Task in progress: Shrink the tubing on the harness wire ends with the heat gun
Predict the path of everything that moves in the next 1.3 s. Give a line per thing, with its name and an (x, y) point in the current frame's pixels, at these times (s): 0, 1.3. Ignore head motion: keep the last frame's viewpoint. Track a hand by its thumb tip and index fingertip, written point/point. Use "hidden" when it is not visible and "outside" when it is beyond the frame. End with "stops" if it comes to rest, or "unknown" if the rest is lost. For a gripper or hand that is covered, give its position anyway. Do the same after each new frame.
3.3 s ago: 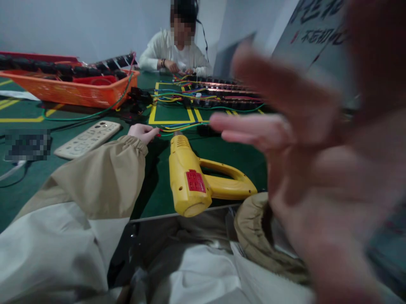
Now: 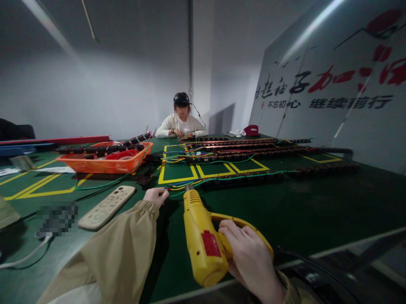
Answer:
yellow heat gun: (206, 238) (195, 247)
right hand: (229, 246)/(218, 235) (220, 259)/(209, 243)

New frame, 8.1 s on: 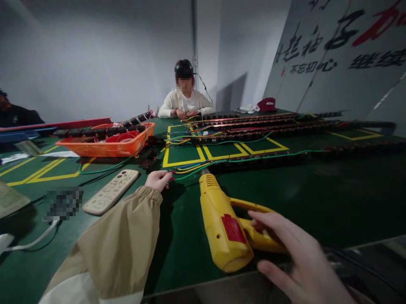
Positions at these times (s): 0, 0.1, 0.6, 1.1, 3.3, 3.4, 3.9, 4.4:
yellow heat gun: (227, 224) (227, 223) (208, 231) (195, 233) (193, 228) (194, 229) (196, 230) (222, 216)

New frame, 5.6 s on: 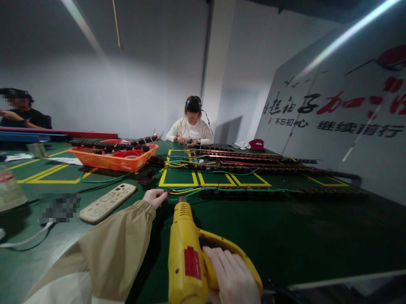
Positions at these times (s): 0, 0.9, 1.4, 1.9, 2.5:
yellow heat gun: (190, 256) (199, 248) (217, 237) (192, 255) (189, 258)
right hand: (215, 279)/(204, 249) (226, 264)/(212, 244) (237, 258)/(229, 237) (215, 275)/(207, 250) (217, 271)/(203, 252)

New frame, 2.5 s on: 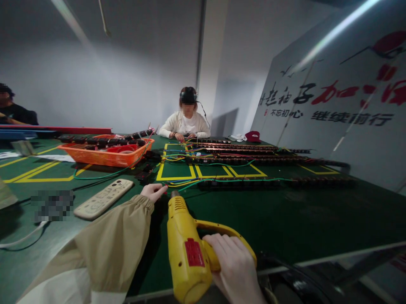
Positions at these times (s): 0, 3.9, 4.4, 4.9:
yellow heat gun: (190, 247) (185, 248) (221, 227) (220, 236)
right hand: (217, 258)/(203, 242) outside/(200, 243) (217, 269)/(233, 228) (227, 286)/(233, 236)

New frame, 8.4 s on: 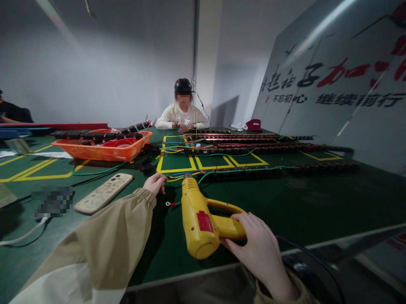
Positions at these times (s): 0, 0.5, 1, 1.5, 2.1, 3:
yellow heat gun: (202, 218) (210, 214) (178, 223) (188, 220) (203, 213) (178, 224)
right hand: (225, 235)/(232, 221) (233, 233)/(238, 219) (200, 243)/(208, 223) (211, 238)/(217, 222) (222, 233)/(233, 220) (201, 242)/(209, 225)

